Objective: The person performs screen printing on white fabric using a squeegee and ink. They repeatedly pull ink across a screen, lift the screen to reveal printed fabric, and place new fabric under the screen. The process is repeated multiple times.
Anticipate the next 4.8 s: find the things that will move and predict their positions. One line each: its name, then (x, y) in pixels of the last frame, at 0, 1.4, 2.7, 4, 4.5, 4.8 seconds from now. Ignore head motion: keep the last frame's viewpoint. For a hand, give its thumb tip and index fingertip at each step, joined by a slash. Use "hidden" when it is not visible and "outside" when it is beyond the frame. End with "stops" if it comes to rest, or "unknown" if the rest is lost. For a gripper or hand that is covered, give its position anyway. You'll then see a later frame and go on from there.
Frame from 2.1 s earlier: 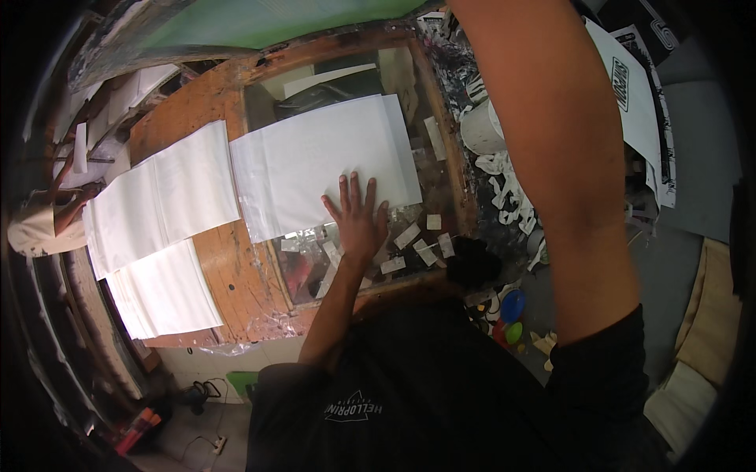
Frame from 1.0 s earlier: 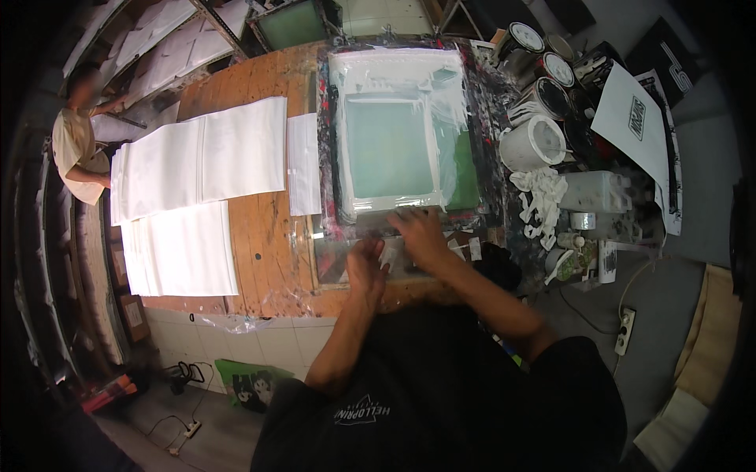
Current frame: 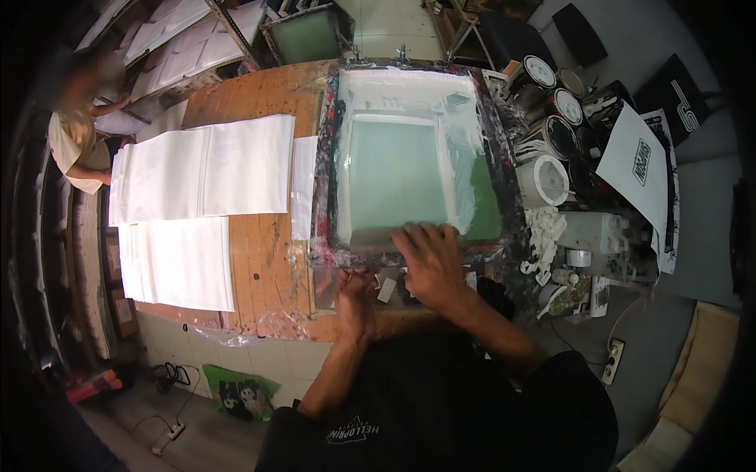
hinged screen printing frame with green mesh: (408, 163) (388, 53) (378, 38) (389, 45) (395, 50) (416, 65)
translucent white sheet: hidden hidden (368, 180) (383, 187) stops
left hand: (362, 275)/(358, 267) (475, 318)/(482, 297) (410, 193)/(406, 190) (421, 231)/(411, 205) (426, 231)/(415, 206) (427, 230)/(410, 203)
right hand: (414, 256)/(399, 233) outside outside outside outside/(435, 7) outside/(440, 35)

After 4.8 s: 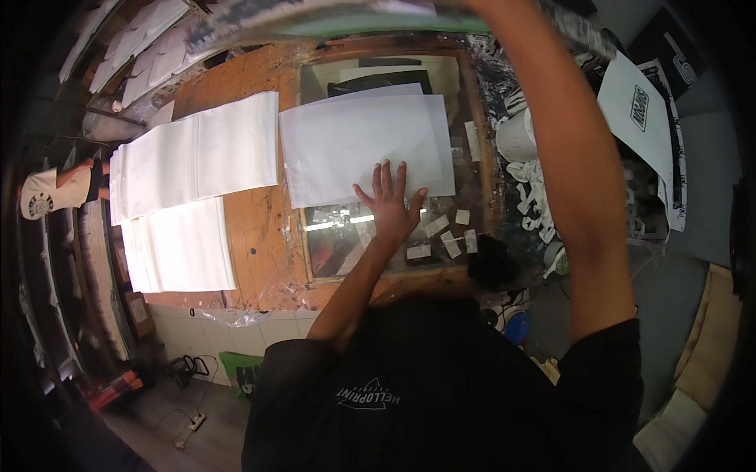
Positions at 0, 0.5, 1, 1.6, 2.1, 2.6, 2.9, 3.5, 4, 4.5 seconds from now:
hinged screen printing frame with green mesh: (378, 17) (393, 120) (389, 128) (392, 124) (392, 124) (362, 69) (373, 6) (384, 5) outside outside
wooden squeegee: hidden (388, 98) (390, 204) (384, 155) (390, 181) (341, 50) hidden hidden hidden hidden
translucent white sheet: (372, 150) hidden hidden hidden hidden (375, 159) (369, 142) (182, 186) stops
translucent white sheet: (289, 147) (289, 147) (289, 147) (289, 147) (289, 147) (289, 147) (289, 147) (363, 140) (374, 140) hidden
left hand: (422, 190)/(402, 163) (365, 227)/(372, 228) (369, 235)/(373, 231) (367, 240)/(366, 239) (368, 239)/(364, 238) (327, 142)/(323, 136) (316, 147)/(312, 142) (435, 173)/(426, 165) (417, 179)/(408, 157) unknown
right hand: outside (397, 106)/(377, 90) (401, 218)/(383, 196) (390, 164)/(373, 151) (407, 197)/(384, 175) (384, 53)/(394, 43) outside outside outside unknown

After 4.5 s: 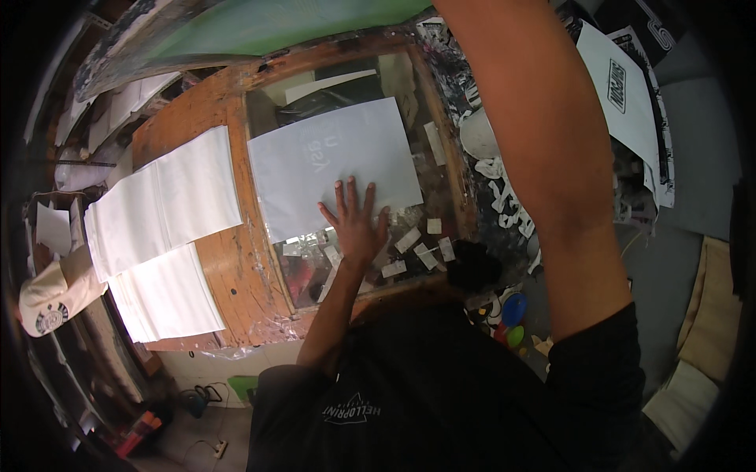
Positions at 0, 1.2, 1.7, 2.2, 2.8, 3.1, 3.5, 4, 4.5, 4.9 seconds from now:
hinged screen printing frame with green mesh: (266, 24) (343, 149) (344, 142) (344, 142) (293, 49) (319, 18) outside (294, 69) (295, 82) (287, 89)
wooden squeegee: hidden (357, 217) (336, 151) (359, 229) (225, 50) hidden hidden hidden hidden hidden
translucent white sheet: hidden (257, 192) (257, 192) (257, 192) (257, 192) (319, 171) (262, 291) (267, 302) (270, 295) (270, 295)

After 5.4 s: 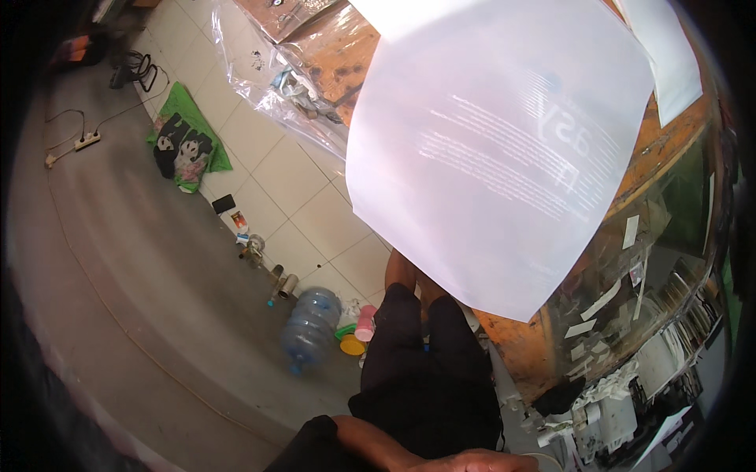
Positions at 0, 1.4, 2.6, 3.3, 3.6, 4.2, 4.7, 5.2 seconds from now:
small white wiping rag: hidden hidden hidden hidden hidden (663, 291) (683, 260) (675, 291)
left hand: outside (543, 405)/(559, 390) (620, 333)/(624, 298) (548, 205)/(555, 240) (566, 239)/(577, 266) (581, 261)/(592, 280) (566, 256)/(579, 273) (574, 233)/(584, 251)
right hand: (618, 358)/(628, 341) (646, 367)/(653, 353) (695, 302)/(697, 304) (705, 333)/(705, 333) (685, 352)/(683, 351) (638, 298)/(647, 285) (669, 263)/(671, 254) (647, 389)/(653, 407)

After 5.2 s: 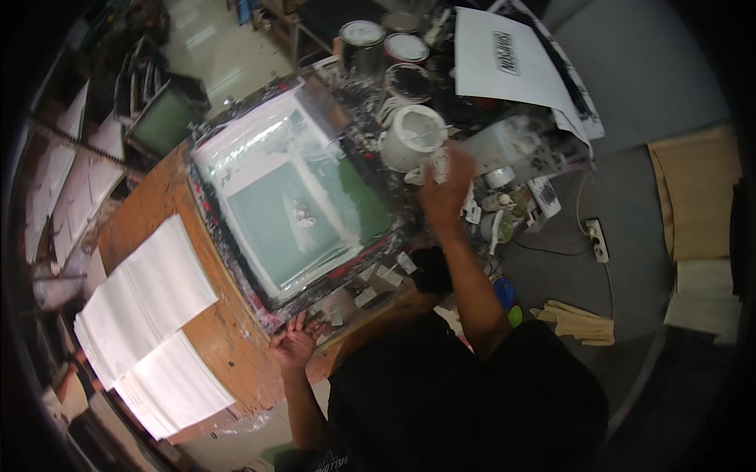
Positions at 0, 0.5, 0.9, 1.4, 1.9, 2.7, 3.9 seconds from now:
translucent plastic solvent jug: (499, 145) (497, 147) (377, 215) (367, 206) (366, 207) (356, 177) (506, 148)
left hand: (282, 335)/(291, 324) (283, 330)/(293, 308) (291, 330)/(301, 302) (300, 323)/(305, 299) (301, 323)/(307, 299) (303, 321)/(314, 297) (291, 331)/(296, 307)
right hand: (424, 163)/(444, 142) (488, 157)/(520, 148) (367, 219)/(352, 180) (332, 208)/(313, 183) (333, 205)/(314, 182) (328, 189)/(309, 169) (518, 154)/(540, 137)

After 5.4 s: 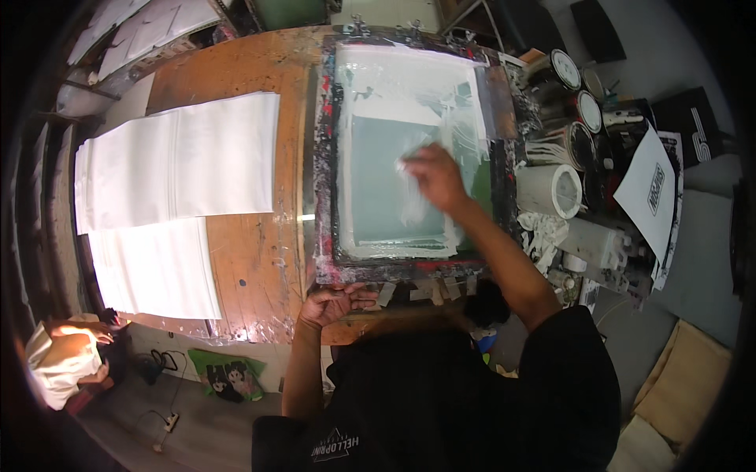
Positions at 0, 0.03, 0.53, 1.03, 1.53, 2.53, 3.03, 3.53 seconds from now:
small white wiping rag: (405, 166) (393, 175) (377, 162) (412, 217) (394, 192) (435, 183) (409, 202) (379, 140)
left hand: (335, 294)/(354, 287) (335, 293)/(355, 287) (342, 290)/(357, 283) (340, 288)/(351, 278) (340, 287)/(350, 276) (336, 288)/(352, 275) (336, 284)/(354, 269) (336, 288)/(352, 280)
right hand: (421, 164)/(410, 157) (408, 174)/(397, 168) (387, 168)/(376, 168) (422, 210)/(414, 207) (406, 187)/(400, 176) (434, 190)/(430, 187) (409, 210)/(402, 202) (383, 145)/(379, 135)

